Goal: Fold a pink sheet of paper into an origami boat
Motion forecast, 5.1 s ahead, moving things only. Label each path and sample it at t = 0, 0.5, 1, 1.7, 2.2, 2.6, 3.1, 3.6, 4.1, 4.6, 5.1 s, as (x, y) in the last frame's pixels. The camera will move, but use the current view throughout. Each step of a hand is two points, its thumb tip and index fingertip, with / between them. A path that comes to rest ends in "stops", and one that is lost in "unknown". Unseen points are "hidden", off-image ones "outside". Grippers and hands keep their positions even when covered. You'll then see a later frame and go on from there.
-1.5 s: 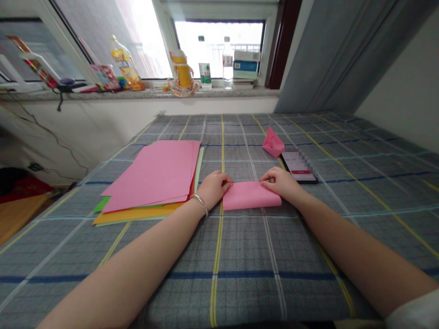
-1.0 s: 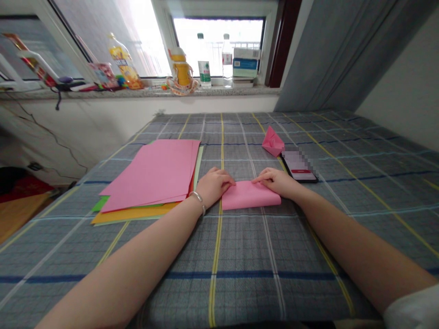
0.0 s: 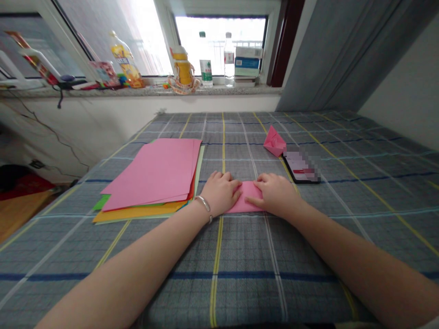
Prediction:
pink square paper sheet: (250, 196) (250, 198) (249, 199) (251, 198) (250, 197) (250, 194) (253, 181) (254, 181) (255, 178) stops
left hand: (242, 190)/(241, 185) (245, 196)/(242, 184) (247, 202)/(243, 181) (234, 214)/(229, 183) (233, 199)/(225, 184) (231, 183)/(227, 178) (235, 177)/(237, 176) (234, 176)/(241, 179) (232, 176)/(226, 176) (233, 174)/(235, 175) (232, 173)/(233, 169)
right hand: (246, 199)/(255, 189) (246, 198)/(250, 184) (245, 207)/(246, 180) (254, 213)/(253, 180) (255, 213)/(253, 179) (256, 201)/(253, 176) (269, 172)/(265, 169) (271, 172)/(263, 167) (272, 174)/(264, 173) (269, 174)/(267, 175) (269, 172)/(268, 175)

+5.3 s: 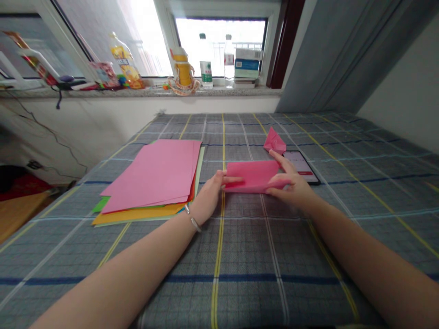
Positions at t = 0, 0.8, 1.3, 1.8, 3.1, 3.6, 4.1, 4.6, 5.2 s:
pink square paper sheet: (252, 177) (249, 181) (252, 177) (255, 181) (254, 187) (251, 190) (253, 194) stops
left hand: (226, 172)/(242, 179) (229, 182)/(235, 178) (232, 178)/(231, 183) (234, 179)/(228, 174) (230, 173)/(231, 166) (229, 173)/(230, 168) (230, 182)/(233, 182) (230, 181)/(232, 184) (240, 189)/(244, 182)
right hand: (265, 191)/(267, 190) (263, 195)/(268, 202) (266, 177)/(264, 173) (267, 176)/(269, 172) (268, 175)/(273, 164) (264, 177)/(264, 172) (262, 181)/(259, 180) (256, 182)/(245, 186) (249, 195)/(245, 185)

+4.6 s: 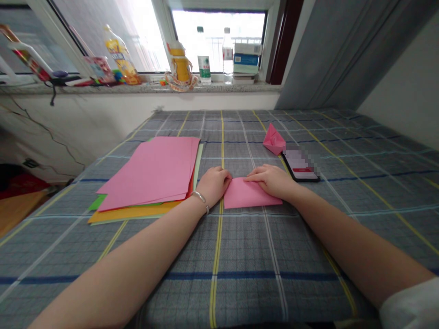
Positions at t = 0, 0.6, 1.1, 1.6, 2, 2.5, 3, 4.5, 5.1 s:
pink square paper sheet: (251, 193) (250, 194) (249, 193) (249, 194) (249, 194) (250, 194) (251, 194) (247, 186) (244, 181)
left hand: (229, 179)/(230, 181) (238, 186)/(243, 179) (246, 205)/(245, 178) (244, 214)/(244, 177) (236, 213)/(238, 179) (233, 210)/(232, 180) (244, 213)/(248, 188) (246, 200)/(247, 195) (236, 191)/(239, 186)
right hand: (255, 179)/(244, 183) (248, 192)/(243, 182) (248, 203)/(243, 181) (252, 210)/(245, 179) (258, 211)/(249, 179) (261, 211)/(253, 179) (257, 212)/(250, 180) (258, 194)/(258, 197) (276, 184)/(275, 186)

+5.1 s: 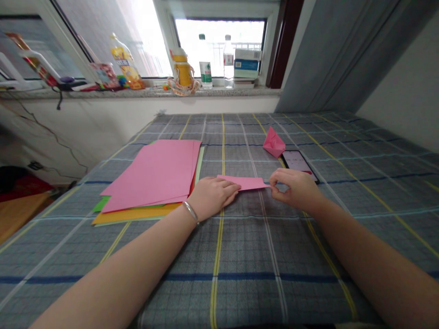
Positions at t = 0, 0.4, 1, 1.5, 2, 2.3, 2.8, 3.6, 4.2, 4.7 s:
pink square paper sheet: (244, 184) (248, 186) (248, 188) (248, 185) (247, 182) (248, 182) (248, 176) (241, 176) (256, 181) (258, 188)
left hand: (236, 194)/(239, 189) (240, 196)/(243, 191) (244, 198)/(239, 198) (233, 190)/(229, 191) (221, 183)/(217, 186) (231, 191)/(235, 178) (223, 181)/(231, 175) (221, 184)/(222, 161) (224, 186)/(236, 178) (227, 194)/(232, 192)
right hand: (276, 186)/(274, 188) (259, 196)/(260, 195) (256, 199)/(258, 202) (265, 191)/(267, 194) (271, 187)/(274, 190) (270, 187)/(271, 189) (274, 182)/(275, 185) (265, 189)/(266, 178) (273, 179)/(271, 175) (265, 185)/(264, 173)

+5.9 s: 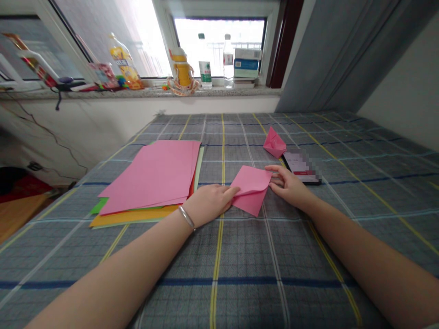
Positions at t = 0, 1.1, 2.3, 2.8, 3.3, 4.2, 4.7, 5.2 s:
pink square paper sheet: (251, 189) (247, 180) (249, 185) (250, 189) (249, 186) (251, 186) (248, 184) (251, 180)
left hand: (232, 200)/(237, 192) (230, 190)/(230, 189) (231, 190)/(231, 191) (236, 200)/(233, 198) (235, 203)/(232, 201) (237, 201)/(230, 204) (234, 203)/(232, 201) (238, 193)/(232, 195)
right hand: (269, 185)/(265, 171) (267, 207)/(243, 195) (258, 220)/(241, 210) (263, 226)/(263, 223) (257, 207)/(256, 208) (256, 194)/(265, 200) (257, 193)/(266, 198) (259, 187)/(270, 194)

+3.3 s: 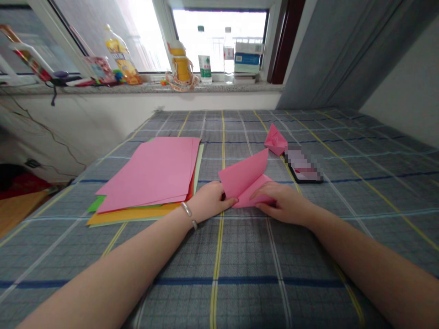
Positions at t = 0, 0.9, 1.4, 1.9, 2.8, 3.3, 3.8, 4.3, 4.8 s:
pink square paper sheet: (250, 184) (252, 184) (249, 182) (252, 178) (249, 175) (247, 174) stops
left hand: (235, 201)/(232, 199) (237, 199)/(230, 202) (235, 201)/(232, 199) (239, 192)/(233, 193) (232, 181)/(230, 178) (234, 191)/(248, 187) (241, 210)/(249, 191) (237, 214)/(243, 191) (229, 201)/(241, 197)
right hand: (259, 205)/(257, 207) (257, 192)/(266, 199) (258, 191)/(267, 196) (260, 185)/(271, 193) (262, 184)/(270, 191) (262, 184)/(269, 192) (260, 185)/(258, 177) (255, 189)/(254, 183) (255, 188)/(257, 183)

